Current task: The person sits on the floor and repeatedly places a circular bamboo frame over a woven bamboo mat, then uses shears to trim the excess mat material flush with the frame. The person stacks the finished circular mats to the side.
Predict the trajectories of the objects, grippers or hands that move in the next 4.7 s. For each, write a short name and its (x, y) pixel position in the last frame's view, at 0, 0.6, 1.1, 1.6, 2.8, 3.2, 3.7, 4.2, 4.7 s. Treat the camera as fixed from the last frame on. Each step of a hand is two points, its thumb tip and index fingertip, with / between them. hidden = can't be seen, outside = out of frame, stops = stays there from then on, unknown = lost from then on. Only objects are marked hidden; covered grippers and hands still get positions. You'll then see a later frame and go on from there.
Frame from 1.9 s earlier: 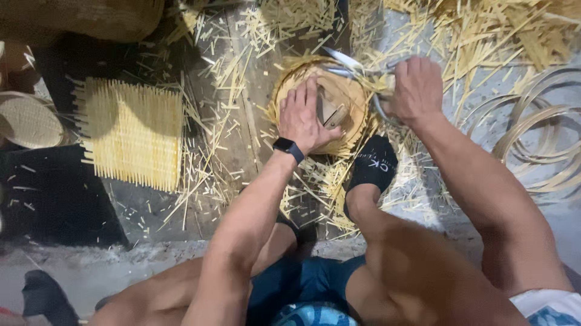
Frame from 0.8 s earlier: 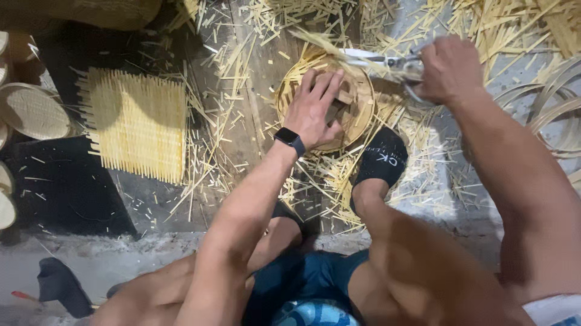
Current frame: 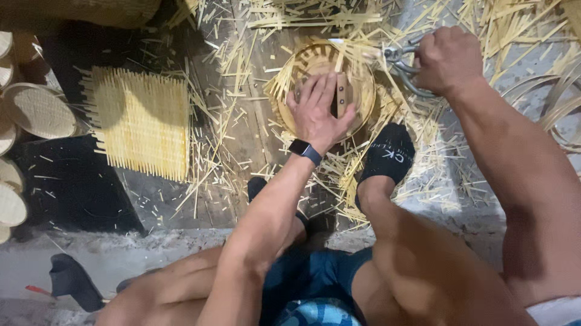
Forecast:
large metal shears: (390, 54) (378, 56) (387, 52) (405, 56) hidden (481, 19) stops
round wooden mold with handle: (329, 91) (328, 98) (334, 93) (337, 95) (337, 101) (338, 111) (335, 109) (335, 104) (335, 96)
round woven bamboo tray: (327, 91) (328, 98) (334, 93) (337, 95) (337, 101) (339, 109) (335, 107) (335, 102) (335, 95)
left hand: (353, 106)/(334, 71) (342, 129)/(350, 94) (360, 108)/(326, 62) (354, 130)/(356, 70) (356, 113)/(350, 75) (338, 45)/(326, 52) (309, 57)/(302, 66) (292, 99)/(286, 94) (318, 134)/(321, 137)
right hand: (411, 62)/(423, 52) (399, 76)/(418, 50) (401, 77)/(425, 61) (406, 68)/(438, 49) unknown

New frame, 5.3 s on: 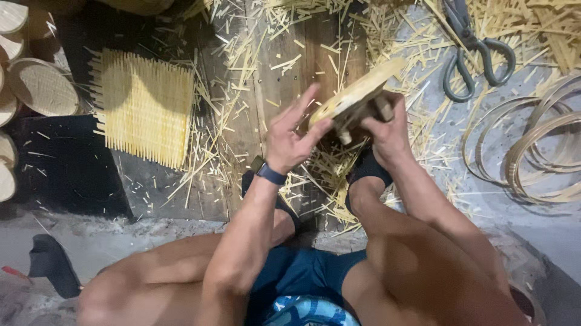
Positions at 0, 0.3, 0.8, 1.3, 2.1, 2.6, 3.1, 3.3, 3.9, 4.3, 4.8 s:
round wooden mold with handle: (360, 101) (365, 93) (380, 85) (441, 90) (439, 90) (439, 91) (436, 75) (387, 61) (322, 79) stops
round woven bamboo tray: (356, 92) (365, 77) (327, 72) (318, 63) hidden hidden hidden hidden hidden hidden hidden
woven bamboo mat: (144, 108) (144, 108) (144, 108) (144, 108) (144, 108) (144, 108) (144, 108) (144, 108) (144, 108) (135, 92) (103, 58)
left hand: (326, 122)/(318, 90) (343, 105)/(340, 78) (296, 74)/(295, 59) (286, 110)/(279, 95) unknown
right hand: (362, 119)/(382, 91) (358, 117)/(371, 95) (394, 93)/(404, 72) (432, 102)/(481, 63) (427, 99)/(481, 62) (426, 102)/(479, 65) (449, 80)/(477, 52) (456, 57)/(426, 42) (386, 100)/(378, 106) (386, 99)/(379, 105) (397, 90)/(386, 94)

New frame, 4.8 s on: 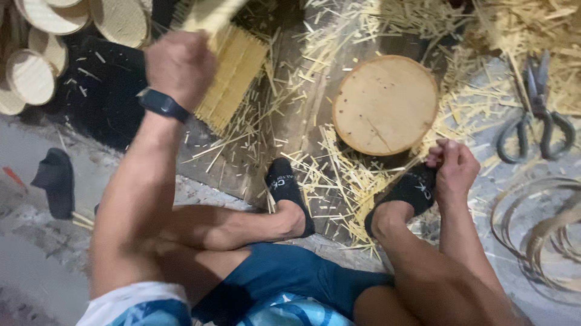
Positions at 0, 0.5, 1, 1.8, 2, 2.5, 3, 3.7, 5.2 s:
woven bamboo mat: (216, 16) (387, 108) (372, 114) (392, 114) stops
bamboo hoop: hidden outside outside outside outside (540, 275) (465, 258) (422, 124) (390, 112)
left hand: (208, 49)/(209, 55) (346, 125)/(335, 104) (318, 109)/(310, 100) (313, 79)/(302, 52) (380, 125)/(378, 97) (493, 156)/(496, 171) (428, 82)/(402, 152) (371, 43)/(358, 71) (341, 92)/(335, 87)
right hand: (452, 140)/(439, 141) (426, 135)/(434, 132) (457, 162)/(476, 154) (552, 271)/(564, 276) outside outside (423, 161)/(428, 157) (536, 82)/(532, 126) (445, 119)/(453, 114)

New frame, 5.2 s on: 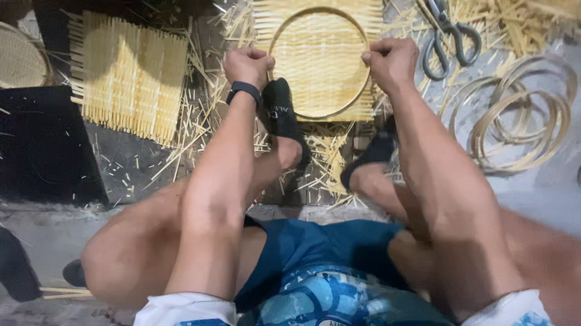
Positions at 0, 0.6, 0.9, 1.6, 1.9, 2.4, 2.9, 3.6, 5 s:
large metal shears: (445, 24) (445, 24) (445, 24) (445, 24) (445, 24) (445, 24) (447, 25) (427, 67) (391, 68)
round wooden mold with handle: hidden hidden hidden hidden hidden hidden (322, 66) (330, 60) (332, 72)
woven bamboo mat: (320, 60) (320, 60) (328, 51) (321, 60) (316, 55) (315, 48) (325, 64) (334, 54) (336, 67)
bamboo hoop: (320, 63) (320, 66) (327, 61) (326, 65) (322, 58) (321, 48) hidden hidden hidden
left hand: (271, 60)/(263, 56) (272, 60)/(266, 55) (318, 16)/(316, 11) outside outside/(314, 1) (345, 6)/outside (314, 116)/(320, 97) (339, 93)/(344, 43) (353, 100)/(347, 51)
right hand: (367, 54)/(372, 48) (355, 64)/(363, 49) (299, 120)/(297, 78) (347, 10)/(344, 17) (345, 2)/(353, 15) outside/(372, 7) (439, 71)/(453, 68) (416, 93)/(420, 86) (400, 79)/(416, 72)

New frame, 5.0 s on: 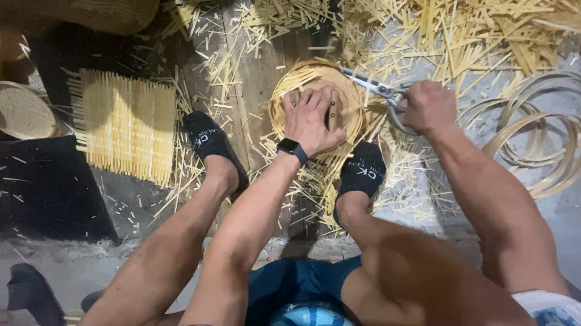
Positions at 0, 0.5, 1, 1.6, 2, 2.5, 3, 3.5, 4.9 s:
large metal shears: (385, 91) (383, 86) (371, 82) (378, 81) (371, 80) (369, 78) (367, 77) (374, 75) (431, 74)
left hand: (342, 133)/(331, 85) (339, 131)/(307, 81) (328, 145)/(331, 89) (333, 140)/(327, 88) (319, 144)/(338, 97) (348, 131)/(329, 93) (333, 141)/(338, 98) (334, 136)/(313, 83) (329, 135)/(332, 90)
right hand: (394, 103)/(411, 95) (394, 97)/(415, 88) (394, 95)/(414, 86) (401, 91)/(415, 85) (398, 93)/(405, 74) (382, 94)/(404, 78) (382, 94)/(406, 78) (387, 88)/(402, 81) (419, 96)/(436, 96)

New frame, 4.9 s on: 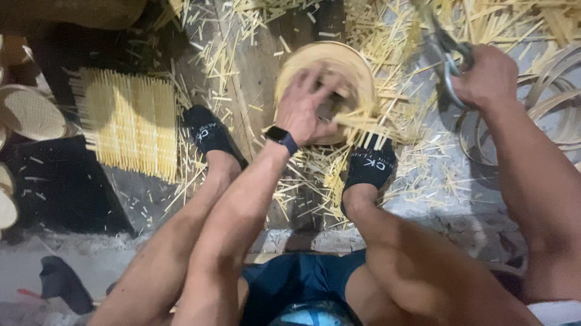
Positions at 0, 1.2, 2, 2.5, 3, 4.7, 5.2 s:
large metal shears: (448, 47) (441, 9) stops
round wooden mold with handle: (325, 93) (330, 102) (327, 101) (330, 94) (319, 93) (429, 62) (433, 60)
woven bamboo mat: (325, 93) (330, 102) (327, 101) (331, 94) (319, 93) outside hidden
bamboo hoop: hidden (330, 102) (327, 101) (331, 94) (319, 93) outside hidden
left hand: (333, 123)/(335, 73) (330, 40)/(320, 43) (291, 89)/(286, 90) (306, 123)/(311, 118) (296, 119)/(296, 112) (282, 32)/(302, 22) unknown
right hand: (434, 74)/(455, 72) (371, 76)/(378, 69) (369, 104)/(371, 109) (367, 109)/(363, 114) (361, 105)/(379, 86) (404, 73)/(469, 29) (403, 74)/(467, 31)

